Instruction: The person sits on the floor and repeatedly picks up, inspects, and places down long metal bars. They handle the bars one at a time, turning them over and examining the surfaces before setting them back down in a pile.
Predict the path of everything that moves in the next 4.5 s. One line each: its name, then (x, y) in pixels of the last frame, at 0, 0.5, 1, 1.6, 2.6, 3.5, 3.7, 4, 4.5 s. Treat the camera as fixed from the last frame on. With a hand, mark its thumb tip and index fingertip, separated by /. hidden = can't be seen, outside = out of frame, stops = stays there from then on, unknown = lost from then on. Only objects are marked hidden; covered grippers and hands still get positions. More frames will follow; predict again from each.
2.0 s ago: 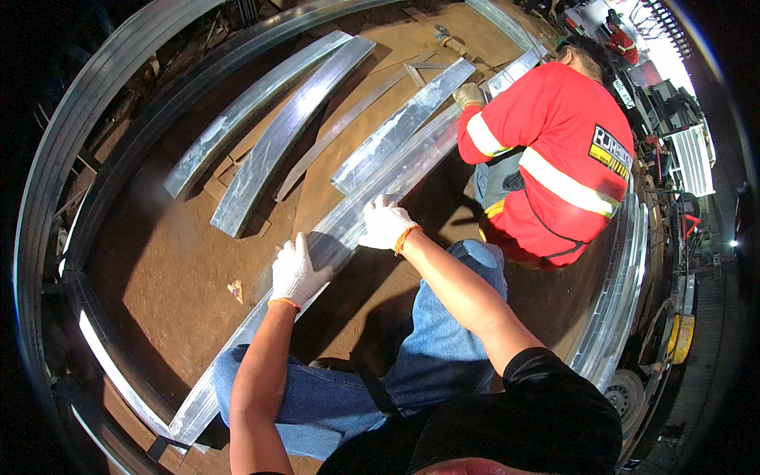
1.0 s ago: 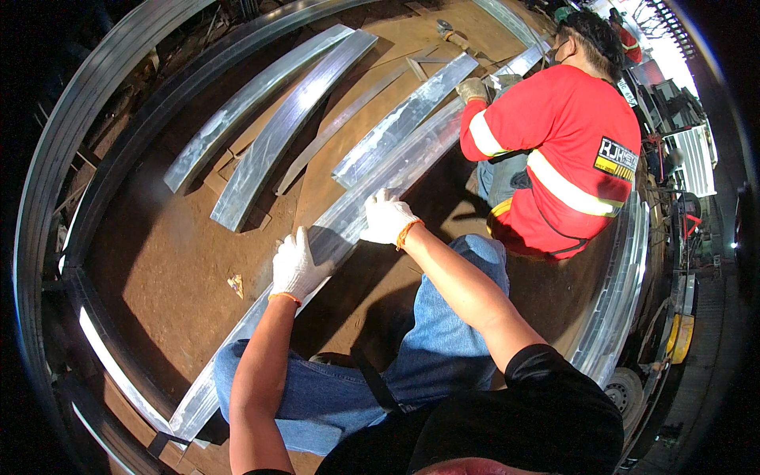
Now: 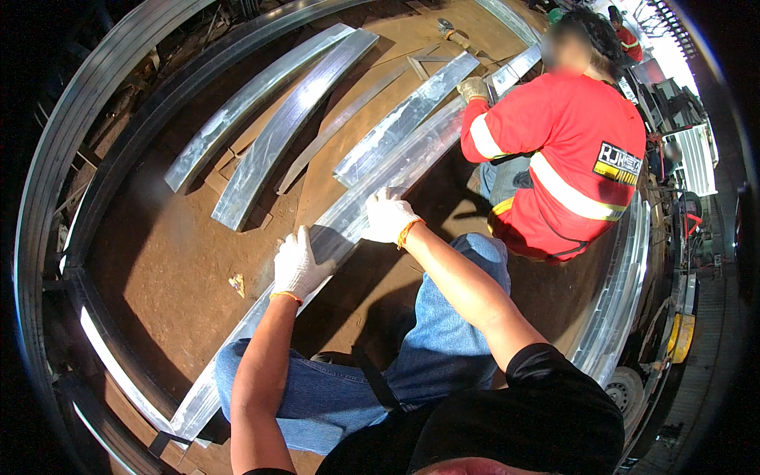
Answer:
long galvanized rectangular metal bar: (392, 172) (392, 171) (391, 175) (374, 194) (125, 51) (334, 186) (348, 193) (380, 189) (405, 167)
left hand: (331, 265)/(303, 230) (330, 263)/(300, 231) (330, 264)/(308, 217) (321, 292)/(292, 240) unknown
right hand: (365, 230)/(376, 197) (366, 201)/(403, 173) (380, 177)/(411, 168) (410, 146)/(408, 148) (144, 87)/(178, 25) (381, 149)/(360, 143) (404, 153)/(380, 145) (418, 149)/(400, 142) (428, 161)/(413, 144)

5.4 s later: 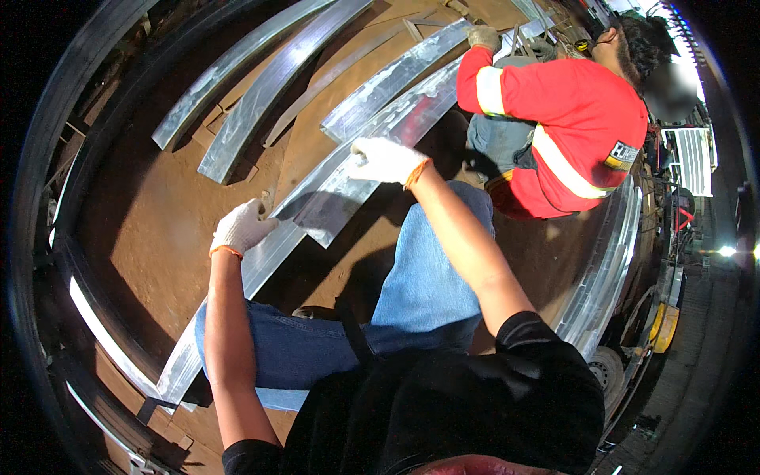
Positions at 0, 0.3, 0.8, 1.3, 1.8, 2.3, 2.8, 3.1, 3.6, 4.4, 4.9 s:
long galvanized rectangular metal bar: (401, 131) (397, 132) (404, 126) (411, 119) (413, 117) (409, 119) stops
left hand: (273, 224)/(259, 214) (274, 229)/(258, 218) (281, 229)/(264, 218) (281, 226)/(265, 216) (286, 224)/(271, 212) (289, 224)/(272, 211) (289, 224)/(272, 212) (289, 224)/(272, 211) stops
right hand: (351, 175)/(356, 155) (343, 191)/(347, 170) (343, 207)/(340, 182) (345, 203)/(342, 182) (346, 201)/(343, 177) (347, 202)/(347, 180) (345, 201)/(347, 181) (345, 201)/(346, 178) (346, 202)/(348, 179) stops

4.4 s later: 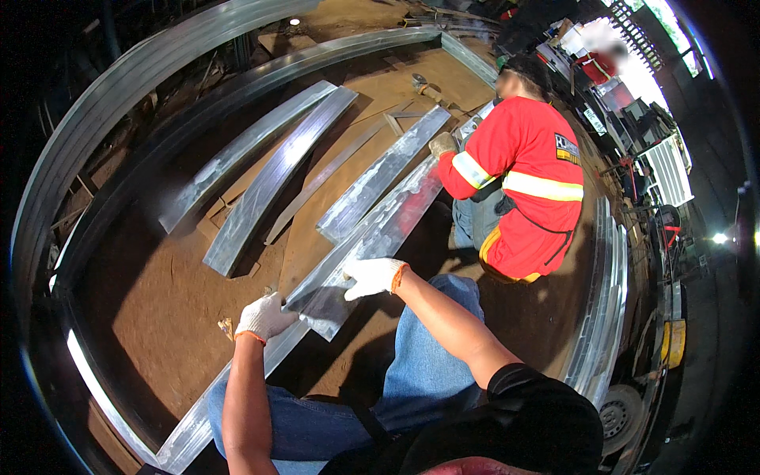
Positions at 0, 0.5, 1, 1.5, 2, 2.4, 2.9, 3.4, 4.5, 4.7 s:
left hand: (297, 318)/(282, 305) (298, 317)/(282, 306) (298, 317)/(282, 306) (297, 316)/(282, 306) (298, 317)/(282, 306) (299, 317)/(282, 306) (299, 318)/(282, 306) (299, 318)/(281, 305) (276, 302)/(264, 296) (276, 299)/(265, 294)
right hand: (348, 298)/(347, 276) (349, 297)/(349, 276) (349, 297)/(349, 276) (349, 299)/(349, 278) (347, 299)/(347, 280) (349, 300)/(349, 278) (348, 299)/(348, 278) (347, 299)/(347, 279) (336, 292)/(331, 267) (337, 290)/(330, 264)

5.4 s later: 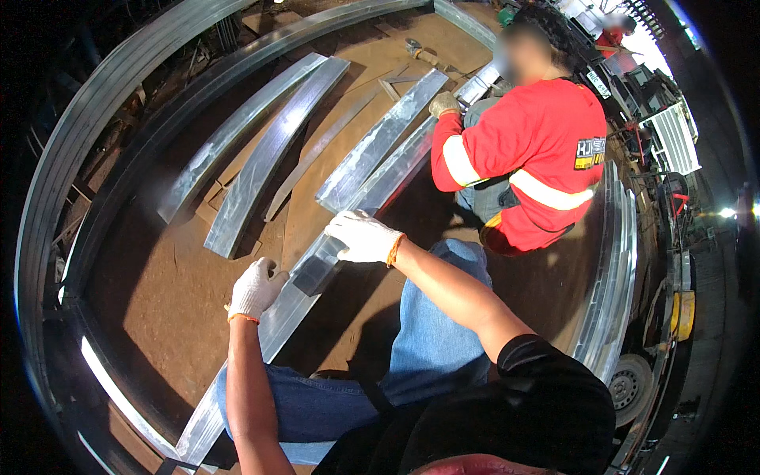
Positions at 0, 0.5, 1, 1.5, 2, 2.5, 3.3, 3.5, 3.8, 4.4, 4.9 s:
long galvanized rectangular metal bar: (386, 184) (386, 179) (388, 179) (386, 180) (392, 181) (396, 185) (397, 190) (399, 189) (396, 187) (401, 187) (402, 183)
right hand: (340, 254)/(329, 232) (340, 254)/(329, 232) (341, 253)/(329, 233) (342, 254)/(330, 233) (348, 264)/(340, 246) (354, 269)/(338, 248) (354, 267)/(338, 249) (356, 266)/(339, 248) (353, 267)/(337, 250) (349, 267)/(333, 249) (346, 265)/(333, 249)

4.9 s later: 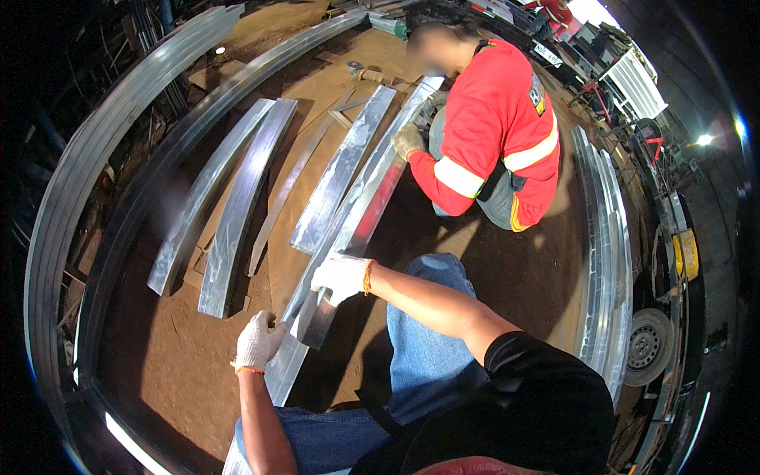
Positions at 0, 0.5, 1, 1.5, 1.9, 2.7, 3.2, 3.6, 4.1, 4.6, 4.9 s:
long galvanized rectangular metal bar: (367, 211) (351, 214) (352, 215) (350, 214) (357, 201) (345, 217) (344, 226) (351, 213) (350, 221) stops
left hand: (285, 327)/(271, 320) (284, 327)/(269, 320) (285, 324)/(270, 315) (315, 311)/(292, 291) (326, 284)/(311, 260) (301, 267)/(285, 256) (303, 265)/(287, 255) (316, 273)/(301, 263) (286, 333)/(267, 321) (270, 325)/(256, 318) (265, 327)/(252, 320)
right hand: (331, 303)/(316, 290) (325, 297)/(307, 281) (327, 295)/(305, 278) (320, 282)/(304, 271) (287, 274)/(281, 252) (284, 276)/(281, 260) (288, 273)/(278, 254) (288, 283)/(282, 267) (298, 290)/(290, 271) (305, 291)/(299, 272) (305, 294)/(299, 276)

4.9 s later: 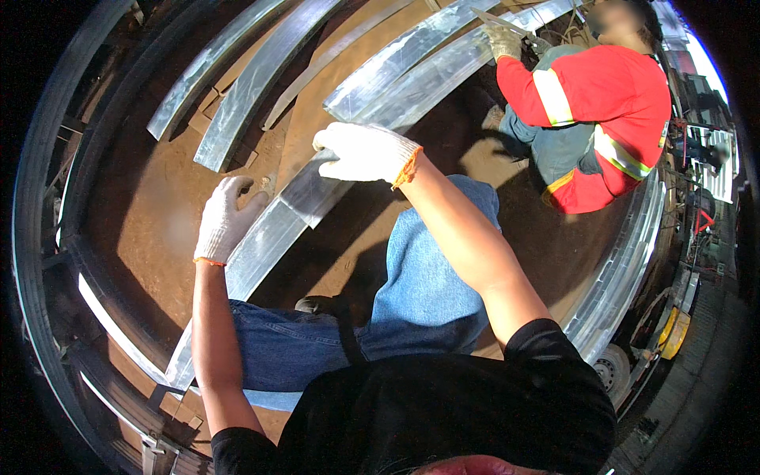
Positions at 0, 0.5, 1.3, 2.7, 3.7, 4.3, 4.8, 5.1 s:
left hand: (262, 196)/(249, 183) (257, 191)/(243, 178) (270, 211)/(260, 202) stops
right hand: (323, 169)/(323, 145) (329, 169)/(329, 148) (339, 174)/(337, 153) (355, 178)/(355, 167) (354, 183)/(348, 166) stops

